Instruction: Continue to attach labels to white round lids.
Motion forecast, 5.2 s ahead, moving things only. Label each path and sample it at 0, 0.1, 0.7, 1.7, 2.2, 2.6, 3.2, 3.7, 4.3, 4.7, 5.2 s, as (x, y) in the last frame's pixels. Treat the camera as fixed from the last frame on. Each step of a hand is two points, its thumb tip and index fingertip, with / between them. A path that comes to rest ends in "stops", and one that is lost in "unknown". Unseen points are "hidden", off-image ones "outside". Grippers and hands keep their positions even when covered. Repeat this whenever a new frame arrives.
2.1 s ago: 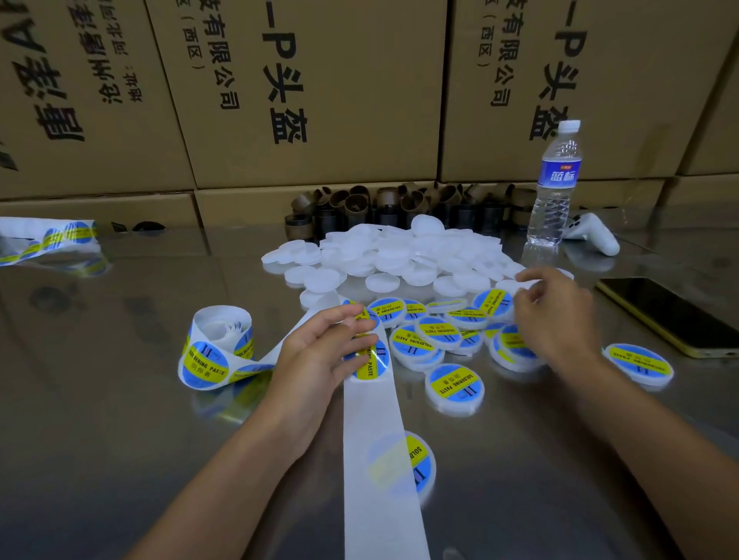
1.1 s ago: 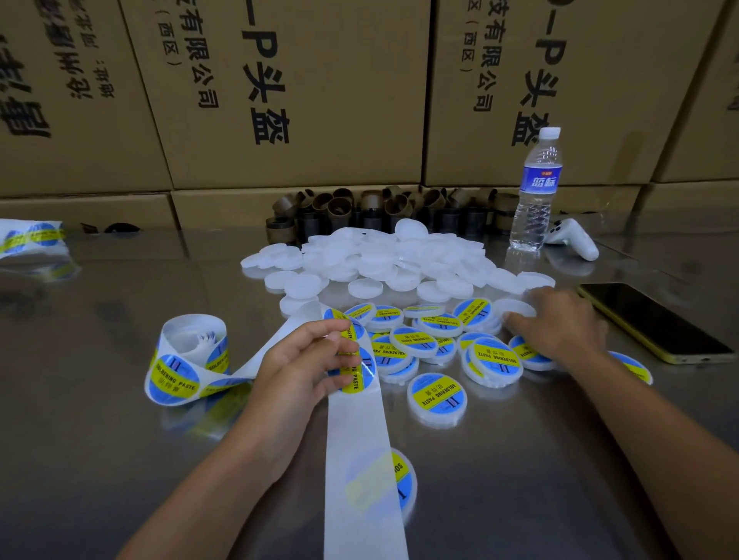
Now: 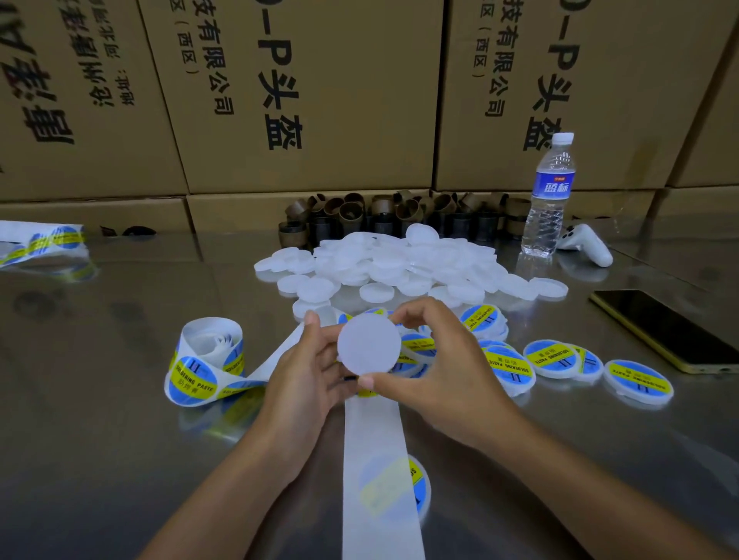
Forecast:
roll of labels with white backing strip: (367, 402) (369, 409) (357, 407) (384, 381) (374, 395) (370, 397) (369, 398) (365, 403) (366, 402) (352, 402) (354, 413)
white round lid: (369, 343) (358, 356) (339, 360) (330, 365) (332, 371) (332, 373) (332, 372) (329, 370) (325, 370) (307, 344) (345, 363)
round blue and yellow label: hidden hidden (358, 384) (375, 348) (375, 360) (372, 361) (373, 363) (370, 372) (368, 263) (371, 271) (363, 311)
left hand: (319, 310)/(369, 328) (342, 322)/(372, 330) (345, 336)/(358, 329) (341, 328)/(354, 326) (357, 334)/(366, 339) (354, 336)/(368, 343) (357, 336)/(369, 344) (353, 336)/(363, 341) (351, 337)/(352, 339) (320, 310)/(324, 309) (319, 314)/(365, 322)
right hand: (359, 378)/(389, 326) (348, 391)/(376, 336) (379, 353)/(373, 328) (397, 334)/(393, 328) (375, 350)/(371, 326) (371, 351)/(373, 330) (371, 352)/(376, 337) (380, 358)/(378, 353) (363, 360)/(364, 282) (350, 384)/(362, 291) (378, 321)/(380, 315)

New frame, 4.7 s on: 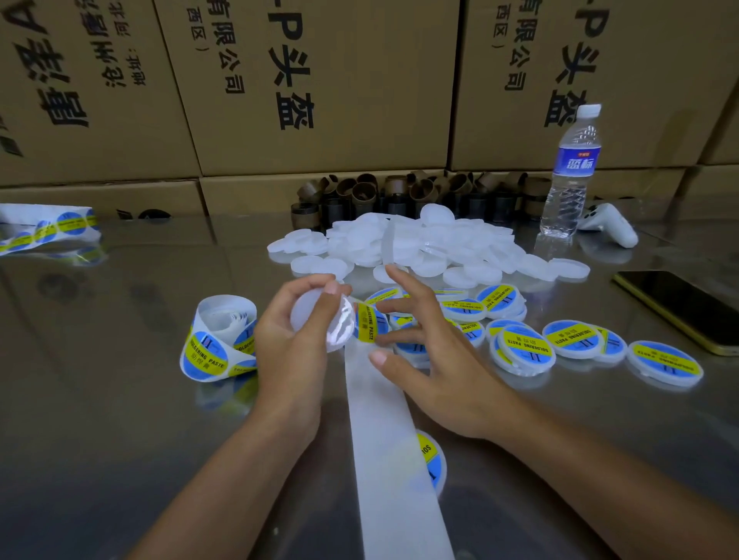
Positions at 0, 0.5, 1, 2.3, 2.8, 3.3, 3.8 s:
white round lid: (322, 320) (360, 340) (365, 339) (374, 343) (381, 348) (379, 345) (374, 338)
round blue and yellow label: (388, 244) (380, 285) (365, 339) (374, 343) (381, 348) (379, 345) (374, 338)
left hand: (335, 286)/(339, 284) (334, 290)/(381, 299) (334, 286)/(379, 299) (381, 322)/(398, 303) (381, 319)/(409, 310) (372, 312)/(399, 305) (371, 310)/(387, 295)
right hand: (367, 359)/(379, 264) (395, 297)/(397, 289) (369, 332)/(382, 331) (382, 329)/(395, 330) (386, 320)/(402, 331) (381, 311)/(387, 344) (380, 334)/(379, 336)

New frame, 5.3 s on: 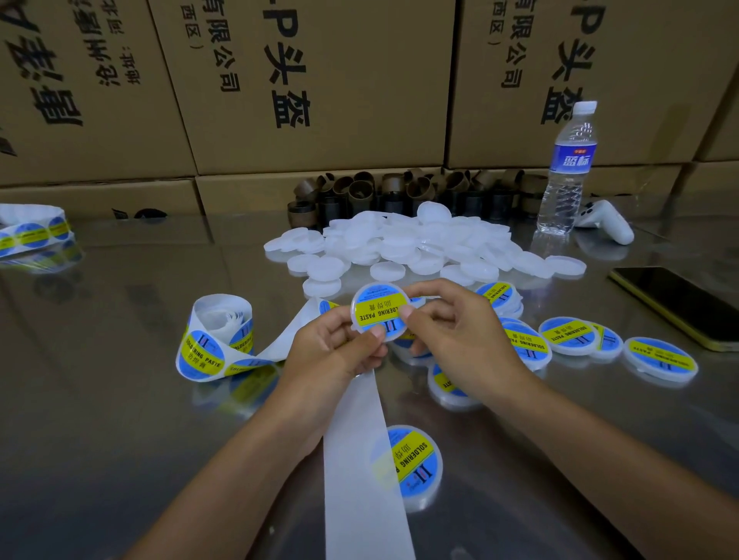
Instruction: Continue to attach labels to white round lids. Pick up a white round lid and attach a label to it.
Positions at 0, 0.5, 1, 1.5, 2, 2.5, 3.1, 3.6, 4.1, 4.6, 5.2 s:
roll of labels with white backing strip: (356, 387) (356, 387) (356, 387) (356, 387) (356, 387) (356, 387) (356, 387) (367, 378) (402, 355) (383, 366) (371, 371)
white round lid: (381, 312) (421, 322) (415, 316) stops
white round lid: hidden hidden hidden (483, 253) (375, 283) (348, 338) (339, 335) (340, 333) (330, 338) (333, 343) (333, 345)
round blue and yellow label: (381, 312) (421, 321) (415, 315) stops
round blue and yellow label: hidden (365, 332) (365, 332) (365, 332) (365, 332) (365, 332) (365, 332) (360, 349) (387, 306) (375, 319) (376, 326)
left hand: (383, 328)/(386, 312) (368, 321)/(376, 309) (367, 323)/(380, 316) (364, 321)/(378, 314) (348, 306)/(367, 309) (362, 303)/(372, 300) (343, 298)/(354, 295) (346, 294)/(355, 293) (337, 300)/(347, 298) (356, 297)/(370, 300) (365, 304)/(376, 310)
right hand: (399, 306)/(396, 292) (443, 313)/(439, 315) (466, 252)/(463, 242) (461, 244)/(455, 242) (399, 263)/(385, 266) (363, 314)/(356, 312) (367, 340)/(372, 321) (382, 331)/(377, 313) (415, 286)/(408, 282) (380, 307)/(377, 280) (372, 320)/(376, 300)

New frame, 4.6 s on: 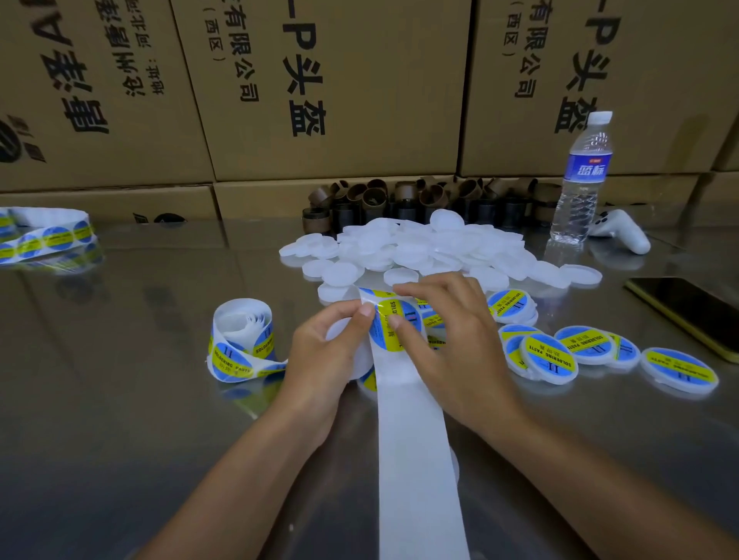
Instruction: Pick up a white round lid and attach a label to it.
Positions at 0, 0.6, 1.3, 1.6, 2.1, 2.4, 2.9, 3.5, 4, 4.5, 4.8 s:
roll of labels with white backing strip: (401, 369) (389, 374) (383, 375) (391, 369) (397, 369) (399, 389) stops
white round lid: (350, 346) (350, 349) (343, 351) (344, 349) (341, 344) (355, 340) (369, 350) (371, 347) (373, 347) (378, 350) (381, 350)
round blue and yellow label: (395, 323) (395, 331) (386, 343) (413, 326) (396, 280) (395, 287) (372, 322) (369, 348) (371, 349) (377, 351) (380, 350)
left hand: (373, 302)/(387, 306) (382, 309)/(392, 316) (371, 313)/(379, 313) (371, 314)/(378, 318) (365, 303)/(371, 309) (345, 283)/(375, 305) (346, 288)/(404, 301) (345, 286)/(392, 308) (347, 284)/(394, 306) (381, 303)/(410, 300) (391, 313)/(417, 301)
right hand: (396, 312)/(394, 286) (388, 325)/(392, 306) (390, 319)/(392, 326) (450, 271)/(427, 315) (417, 295)/(387, 273) (417, 293)/(384, 279) (383, 314)/(384, 316) (375, 336)/(386, 332) (377, 336)/(391, 336) (381, 335)/(393, 336) (391, 318)/(398, 337)

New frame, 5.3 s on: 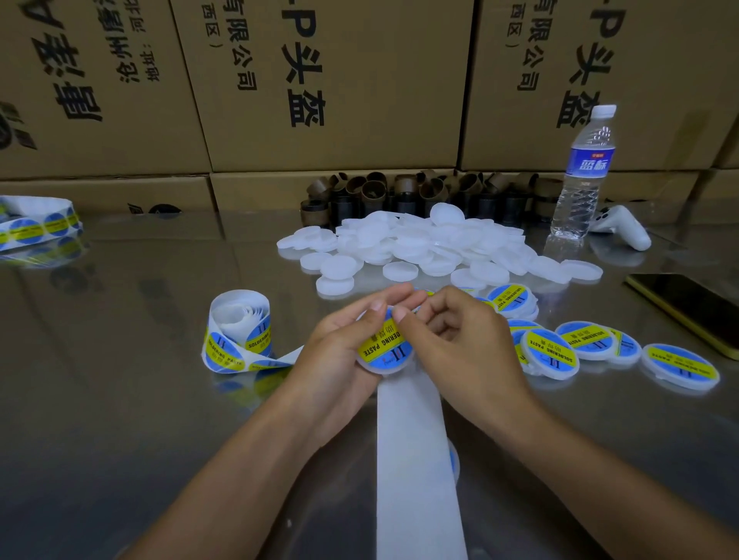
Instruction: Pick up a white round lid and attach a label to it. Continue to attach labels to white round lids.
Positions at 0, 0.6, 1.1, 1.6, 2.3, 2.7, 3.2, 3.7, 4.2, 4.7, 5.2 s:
white round lid: (385, 341) (378, 330) (399, 308) (402, 303) (393, 299) (469, 293) (480, 331) (486, 344) stops
white round lid: (400, 271) (400, 271) (400, 271) (400, 271) (400, 271) (400, 271) (400, 271) (400, 271) (399, 273) (388, 247) (363, 319)
round blue and yellow label: (385, 341) (378, 330) (399, 308) (402, 302) (394, 299) (469, 293) (480, 331) (487, 342) stops
left hand: (386, 304)/(413, 287) (379, 297)/(404, 292) (406, 316)/(416, 304) (382, 295)/(409, 304) (403, 318)/(408, 299) (369, 301)/(387, 300) (366, 304)/(384, 305) (364, 308)/(382, 311) (361, 309)/(375, 311) (345, 301)/(359, 297) (337, 274)/(377, 292)
right hand: (393, 305)/(413, 327) (381, 317)/(374, 319) (415, 286)/(413, 299) (423, 283)/(418, 293) (414, 293)/(411, 285) (488, 273)/(474, 269) (484, 304)/(472, 294) (416, 264)/(404, 265) (414, 277)/(411, 279) (414, 232)/(401, 236) (383, 290)/(371, 295)

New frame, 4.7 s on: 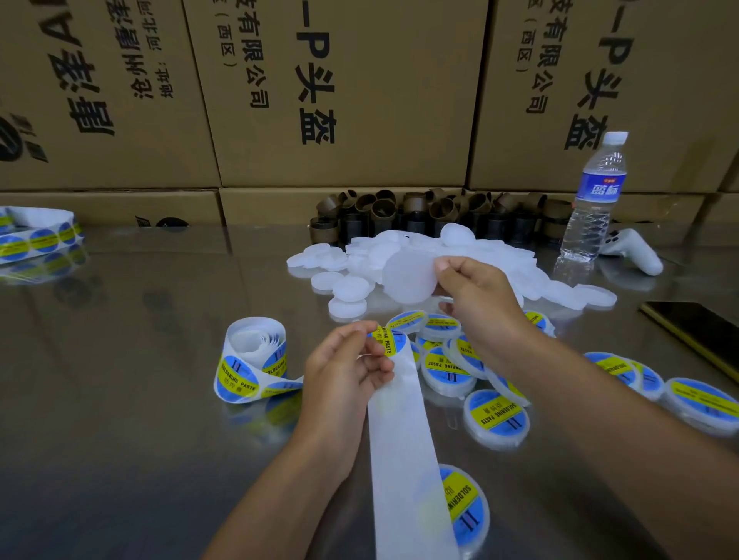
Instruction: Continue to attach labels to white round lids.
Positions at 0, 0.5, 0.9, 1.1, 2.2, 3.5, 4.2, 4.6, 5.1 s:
roll of labels with white backing strip: (395, 398) (395, 398) (395, 398) (401, 397) (425, 371) (410, 389) (406, 387) (400, 391) (410, 399)
white round lid: (410, 276) (387, 353) (379, 358) (379, 358) (367, 359) (375, 366) (361, 363) (362, 366) (363, 354)
round blue and yellow label: (388, 341) hidden hidden hidden (406, 313) (410, 351) (424, 346) (414, 269) (412, 271)
left hand: (365, 330)/(380, 327) (360, 305)/(398, 322) (386, 327)/(398, 326) (386, 328)/(398, 328) (378, 311)/(398, 313) (408, 331)/(416, 325) (384, 325)/(394, 328) (392, 329)/(397, 333) (363, 301)/(376, 311)
right hand: (434, 260)/(422, 264) (404, 320)/(393, 326) (421, 320)/(416, 327) (411, 324)/(414, 321) (437, 311)/(441, 291) (417, 326)/(415, 327) (440, 332)/(445, 334) (405, 340)/(412, 284) (419, 347)/(407, 293)

